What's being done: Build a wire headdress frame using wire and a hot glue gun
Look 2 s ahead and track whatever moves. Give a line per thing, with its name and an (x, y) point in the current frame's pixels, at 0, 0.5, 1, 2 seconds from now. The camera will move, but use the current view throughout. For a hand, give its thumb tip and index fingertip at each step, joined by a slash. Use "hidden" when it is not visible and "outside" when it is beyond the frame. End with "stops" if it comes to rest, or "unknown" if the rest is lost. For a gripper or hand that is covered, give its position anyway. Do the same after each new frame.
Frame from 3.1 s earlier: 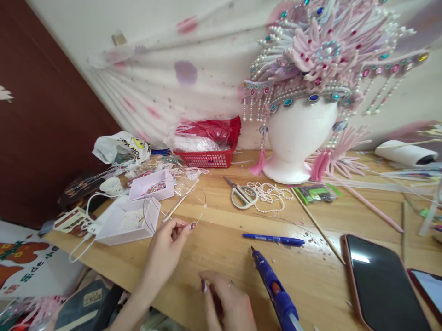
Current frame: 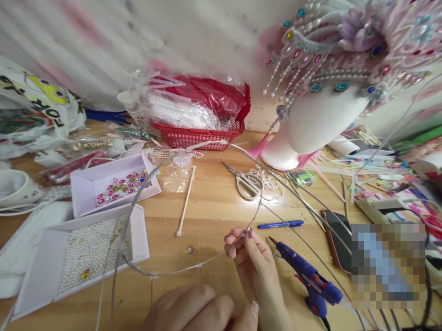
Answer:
silver wire headdress frame: (193, 208) (192, 206) (198, 217) (198, 241)
right hand: (245, 230)/(234, 232) (245, 228)/(231, 231) (245, 228)/(242, 239) (313, 312)/(326, 313)

